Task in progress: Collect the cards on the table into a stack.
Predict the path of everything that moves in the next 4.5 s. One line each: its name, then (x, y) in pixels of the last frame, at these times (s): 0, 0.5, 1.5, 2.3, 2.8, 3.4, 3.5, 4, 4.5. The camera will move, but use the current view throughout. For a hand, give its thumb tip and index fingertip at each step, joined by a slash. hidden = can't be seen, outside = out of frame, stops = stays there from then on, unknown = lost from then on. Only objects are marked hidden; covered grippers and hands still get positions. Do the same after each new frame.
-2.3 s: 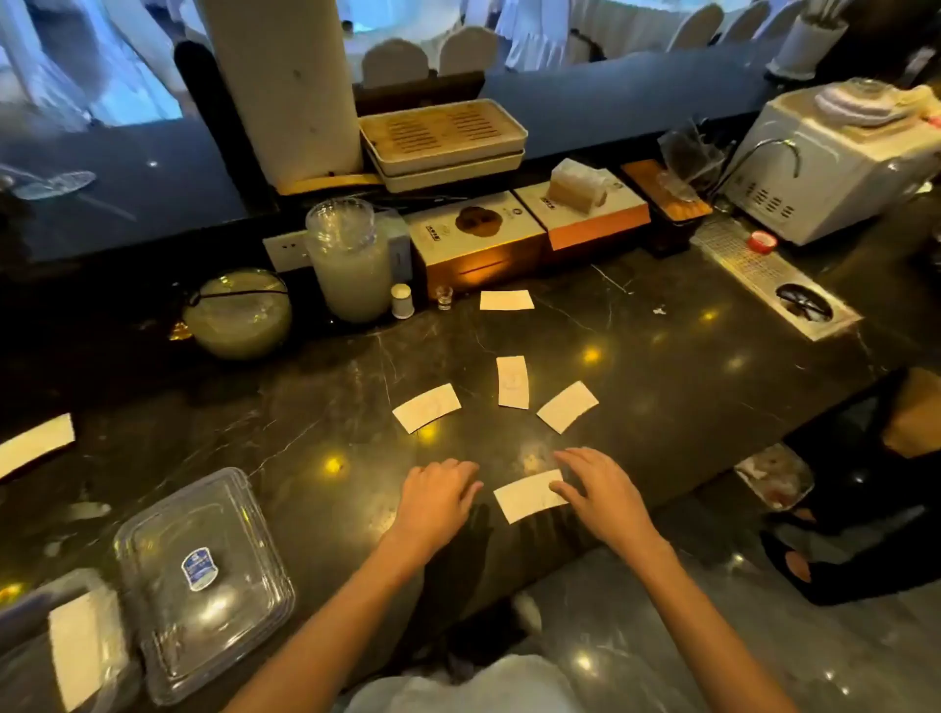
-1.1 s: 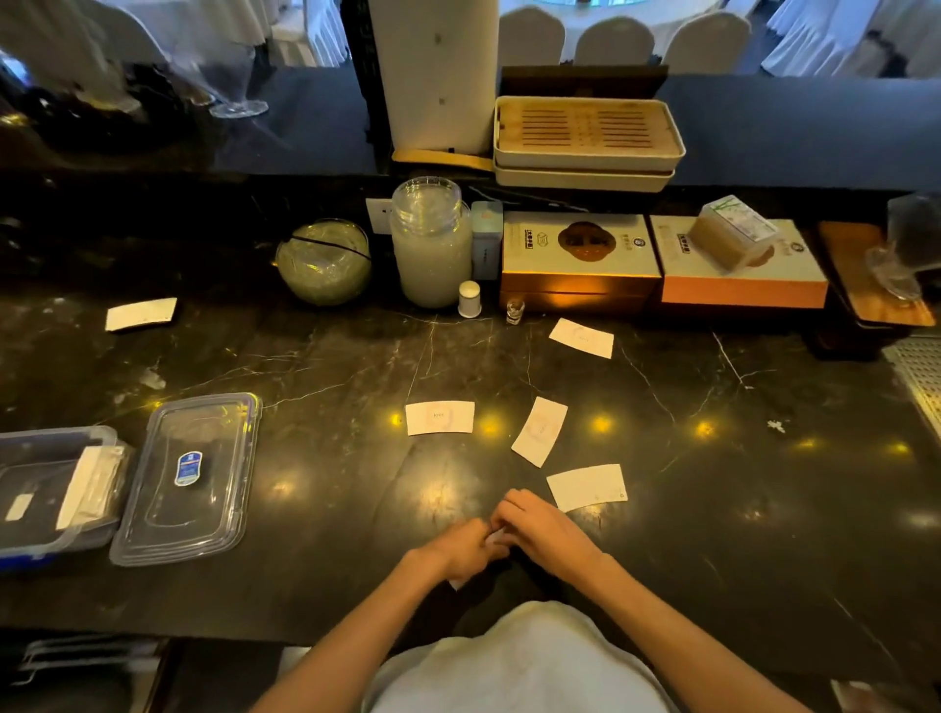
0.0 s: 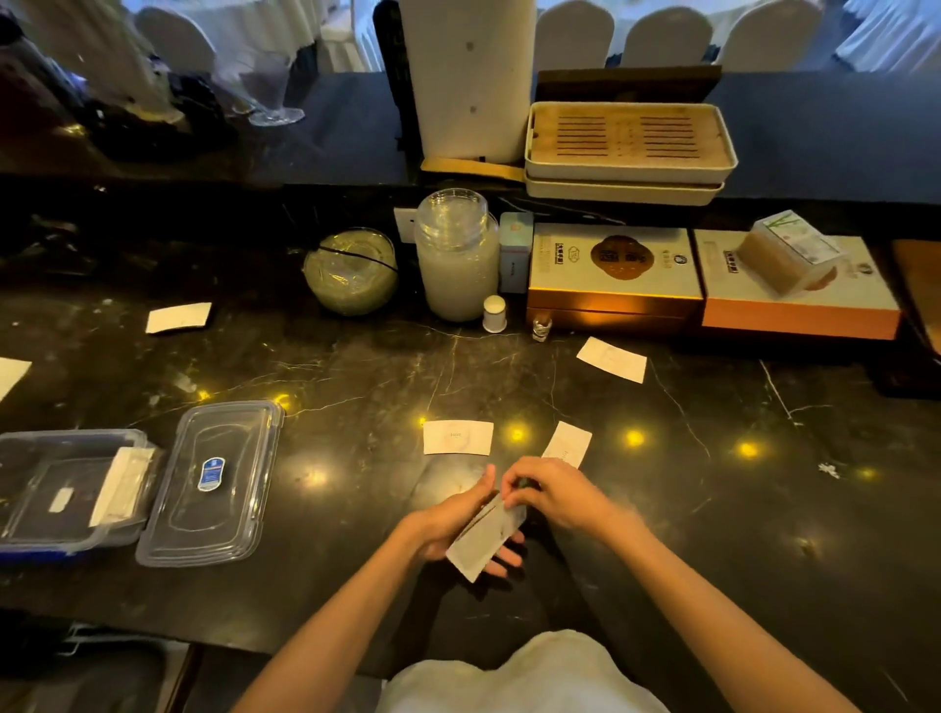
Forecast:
white paper card: (479, 538) (447, 501) (381, 501) (508, 441) (468, 442) (419, 473) (400, 482) (248, 488) (117, 499)
white paper card: (487, 537) (447, 501) hidden hidden hidden hidden hidden hidden hidden
white paper card: (565, 448) (557, 464) (383, 500) hidden hidden hidden hidden hidden hidden
white paper card: (457, 437) (457, 437) (452, 437) (516, 425) (467, 444) hidden hidden hidden hidden
white paper card: (612, 359) (612, 359) (612, 359) (612, 359) (598, 361) (422, 466) (404, 475) hidden hidden
left hand: (498, 468)/(527, 524) (455, 455)/(469, 456) (386, 496)/(379, 465) (536, 381)/(552, 421) (491, 423)/(493, 407) (391, 436)/(444, 443) (371, 441)/(421, 447) (238, 413)/(297, 440) (124, 432)/(170, 429)
right hand: (506, 500)/(504, 498) (572, 457)/(545, 436) (466, 438)/(471, 410) (546, 397)/(539, 384) (609, 377)/(620, 354) (410, 476)/(432, 459) (388, 487)/(412, 469) (220, 549)/(258, 427) (102, 541)/(124, 427)

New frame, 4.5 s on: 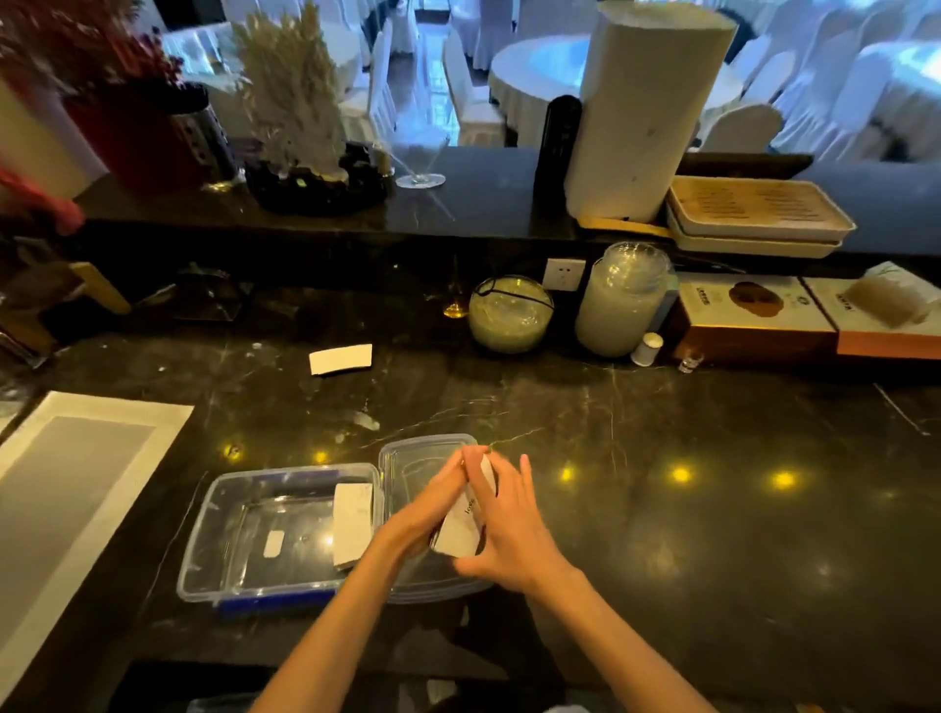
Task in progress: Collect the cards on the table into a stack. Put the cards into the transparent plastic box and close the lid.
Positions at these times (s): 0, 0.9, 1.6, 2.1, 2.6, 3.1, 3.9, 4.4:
white paper card: (465, 515) (334, 620) (237, 404) (299, 403) (317, 386) (345, 355) (352, 322) (353, 322)
left hand: (481, 446)/(498, 446) (335, 660)/(355, 610) (216, 421)/(226, 391) (273, 417)/(287, 401) (292, 405)/(305, 373) (319, 357)/(329, 344) (334, 333)/(339, 317) (343, 333)/(340, 302)
right hand: (449, 558)/(468, 443) outside/(333, 576) (259, 393)/(269, 386) (313, 395)/(309, 393) (332, 389)/(329, 374) (361, 357)/(359, 347) (368, 332)/(368, 298) (370, 344)/(367, 305)

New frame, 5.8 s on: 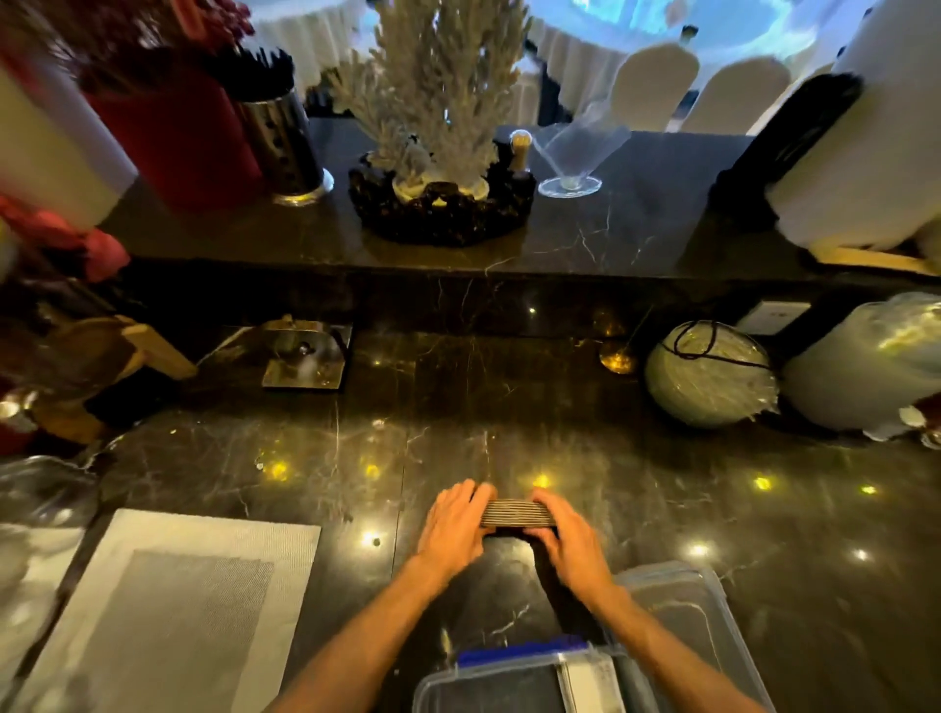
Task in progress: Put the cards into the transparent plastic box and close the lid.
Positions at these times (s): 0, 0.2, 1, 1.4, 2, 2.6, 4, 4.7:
white paper card: (515, 513) (517, 509) (462, 623) (498, 653) outside outside outside outside
transparent plastic box with blue buckles: (526, 688) (526, 688) (526, 688) (526, 688) (526, 688) (548, 705) outside outside
left hand: (484, 528)/(491, 499) (491, 530)/(488, 485) (463, 639)/(436, 595) (520, 669)/(494, 632) outside outside outside outside/(426, 688)
right hand: (531, 531)/(533, 498) (536, 521)/(532, 486) (568, 575)/(527, 562) (615, 609)/(551, 596) outside outside outside outside

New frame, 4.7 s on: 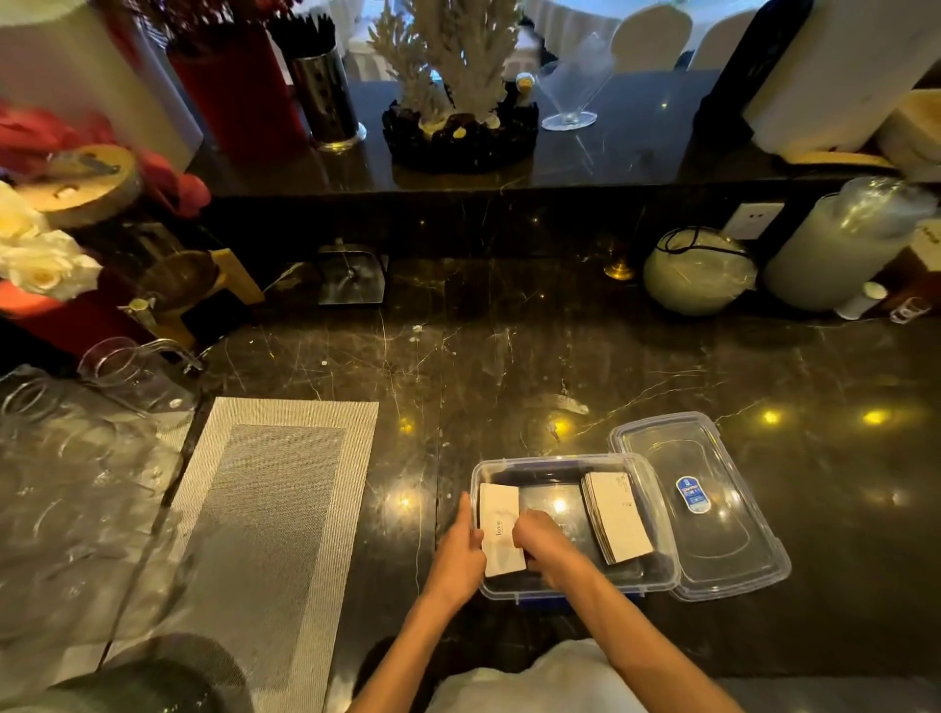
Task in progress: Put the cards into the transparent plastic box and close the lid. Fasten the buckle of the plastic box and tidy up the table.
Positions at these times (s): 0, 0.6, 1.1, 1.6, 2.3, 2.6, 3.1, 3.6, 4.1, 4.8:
transparent lid with blue label: (695, 498) (695, 498) (695, 498) (702, 500) (743, 441) (662, 339) (560, 473) (567, 508) stops
left hand: (488, 538)/(474, 489) (606, 495)/(585, 487) (613, 505)/(598, 490) (684, 399)/(689, 400) (720, 377)/(706, 349) (589, 309)/(570, 292) (485, 470)/(467, 465) (491, 508)/(476, 491) stops
right hand: (516, 529)/(505, 526) (663, 544)/(667, 498) (661, 531)/(664, 500) (773, 580)/(765, 599) (824, 532)/(840, 512) (768, 371)/(779, 337) (650, 455)/(658, 426) (661, 495)/(672, 462) (656, 495)/(670, 463) (653, 497)/(667, 464)

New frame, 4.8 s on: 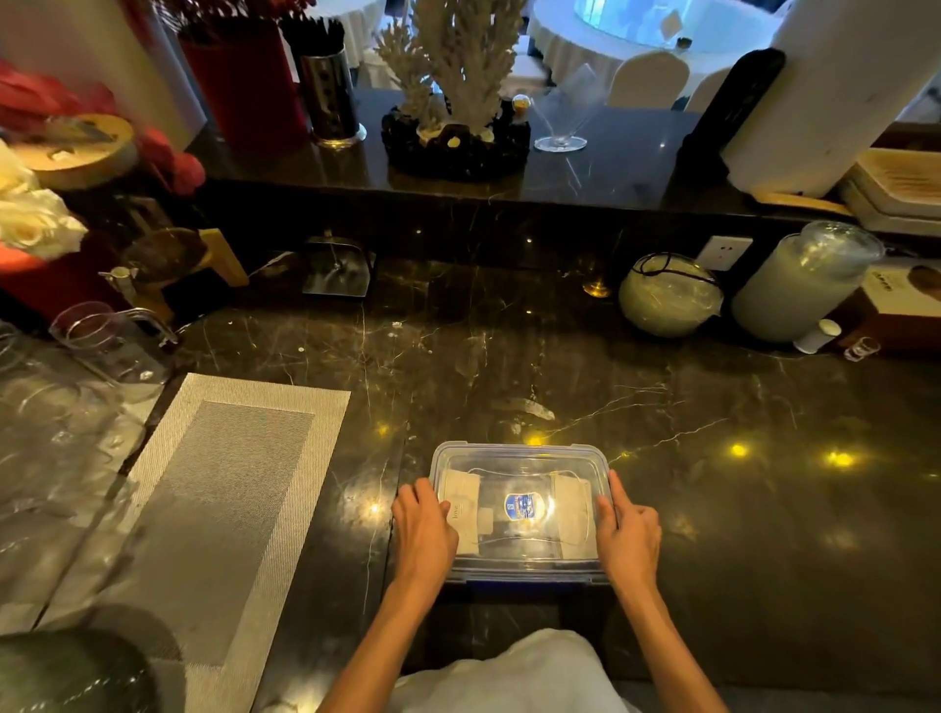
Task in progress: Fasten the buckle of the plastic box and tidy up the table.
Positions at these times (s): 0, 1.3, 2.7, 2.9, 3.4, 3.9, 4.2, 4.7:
left hand: (443, 503)/(435, 488) (529, 464)/(513, 438) (526, 450)/(534, 431) (527, 451)/(534, 430) (528, 451)/(534, 431) (528, 450)/(533, 432) (528, 451)/(531, 432) (511, 447)/(510, 404)
right hand: (604, 499)/(620, 469) (515, 496)/(549, 455) (509, 568)/(523, 512) (526, 620)/(522, 551) (529, 604)/(529, 544) (528, 600)/(535, 537) (527, 600)/(531, 539) (549, 595)/(560, 525)

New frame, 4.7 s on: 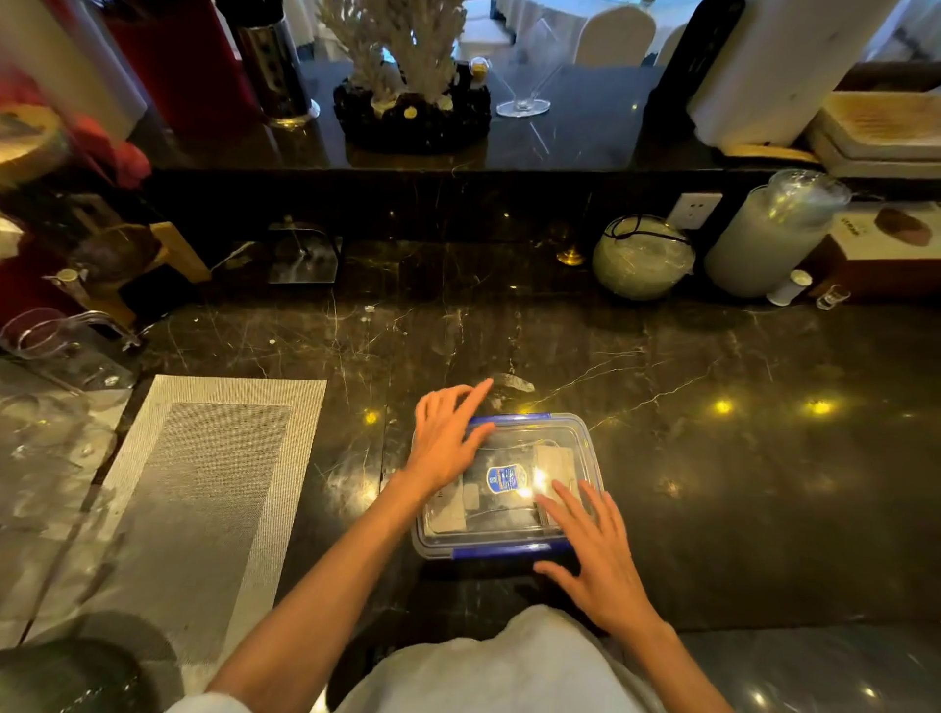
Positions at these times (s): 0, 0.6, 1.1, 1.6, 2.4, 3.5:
transparent plastic box with blue buckles: (507, 491) (507, 491) (495, 490) (493, 486) (478, 349) (465, 247)
transparent lid with blue label: (506, 479) (506, 479) (494, 479) (492, 477) (478, 342) (465, 240)
left hand: (489, 422)/(485, 379) (429, 489)/(399, 457) (414, 494)/(397, 464) (482, 526)/(452, 462) (475, 383)/(442, 332) (460, 269)/(437, 232)
right hand: (535, 563)/(542, 494) (585, 511)/(609, 465) (596, 487)/(560, 480) (525, 525)/(548, 467) (499, 378)/(522, 336) (484, 264)/(502, 242)

